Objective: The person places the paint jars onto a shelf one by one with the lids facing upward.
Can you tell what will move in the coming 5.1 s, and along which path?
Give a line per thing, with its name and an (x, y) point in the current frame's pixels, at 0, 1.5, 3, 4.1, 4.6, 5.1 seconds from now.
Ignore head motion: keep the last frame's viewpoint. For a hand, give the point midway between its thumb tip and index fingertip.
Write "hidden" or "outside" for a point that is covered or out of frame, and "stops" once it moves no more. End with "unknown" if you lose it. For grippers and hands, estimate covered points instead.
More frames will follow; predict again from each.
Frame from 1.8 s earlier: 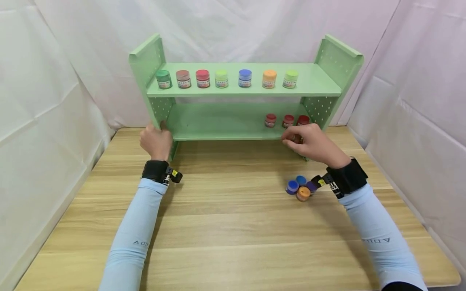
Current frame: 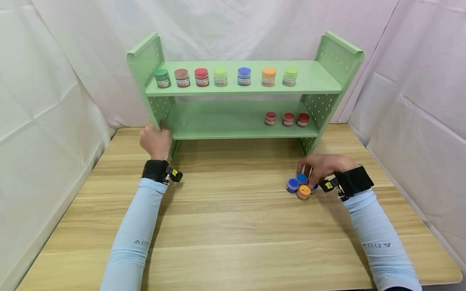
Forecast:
dark purple paint jar: (314, 188) (300, 164) (295, 156) (256, 122) (248, 118) (249, 119)
right hand: (305, 182) (300, 165) (295, 157) (254, 122) (247, 118) (247, 118)

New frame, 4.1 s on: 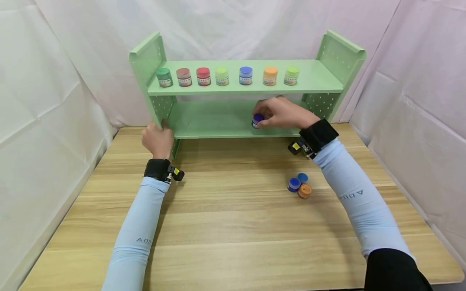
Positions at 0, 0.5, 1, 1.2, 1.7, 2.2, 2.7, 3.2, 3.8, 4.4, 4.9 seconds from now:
right hand: (256, 122) (248, 118) (248, 117) (248, 116) (248, 115) (257, 114) (273, 137) (283, 159) (292, 166) (291, 177) (296, 175)

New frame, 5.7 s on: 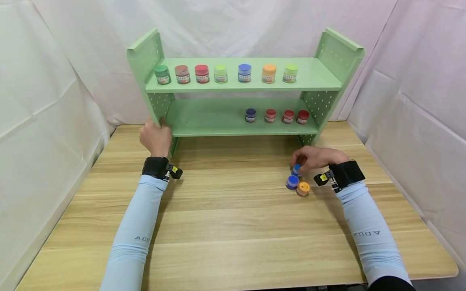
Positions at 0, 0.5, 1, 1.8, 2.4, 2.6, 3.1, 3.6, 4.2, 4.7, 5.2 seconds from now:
light blue paint jar: (296, 170) (292, 164) (291, 162) (291, 161) (291, 158) (291, 157) (283, 152) (258, 134) (237, 114) (232, 115) (231, 116)
right hand: (297, 171) (292, 163) (291, 163) (290, 163) (290, 159) (289, 158) (281, 153) (256, 135) (234, 113) (228, 114) (227, 115)

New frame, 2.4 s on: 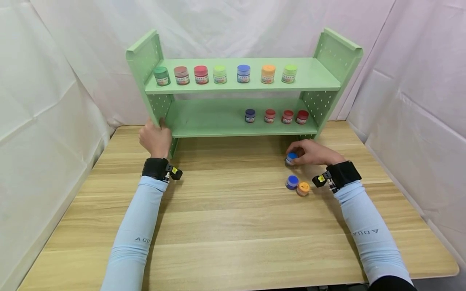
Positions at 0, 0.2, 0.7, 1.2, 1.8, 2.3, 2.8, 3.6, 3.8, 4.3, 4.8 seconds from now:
light blue paint jar: (291, 158) (290, 157) (282, 152) (258, 135) (236, 114) (231, 116) stops
right hand: (290, 159) (289, 158) (281, 153) (256, 136) (233, 114) (227, 115) (227, 115) (240, 113) (245, 122) (267, 146) (286, 165)

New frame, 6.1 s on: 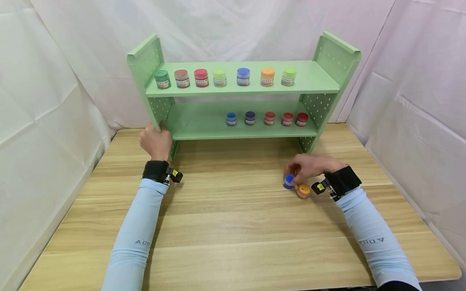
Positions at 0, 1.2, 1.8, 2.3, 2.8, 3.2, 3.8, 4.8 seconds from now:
royal blue paint jar: (289, 182) (287, 167) (288, 166) (288, 166) (289, 167) (288, 166) (287, 165) (241, 139)
right hand: (291, 183) (290, 166) (288, 165) (287, 164) (286, 167) (287, 168) (287, 166) (238, 141)

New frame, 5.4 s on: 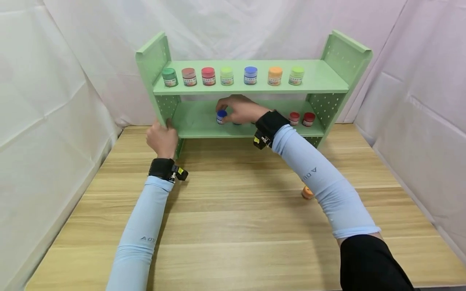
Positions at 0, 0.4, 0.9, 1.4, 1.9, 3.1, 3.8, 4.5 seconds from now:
small orange paint jar: (307, 192) (307, 192) (307, 192) (307, 192) (307, 192) (307, 192) (308, 193) (298, 184)
right hand: (218, 117) (217, 115) (216, 116) (216, 113) (233, 118) (300, 185) (306, 193) (298, 187)

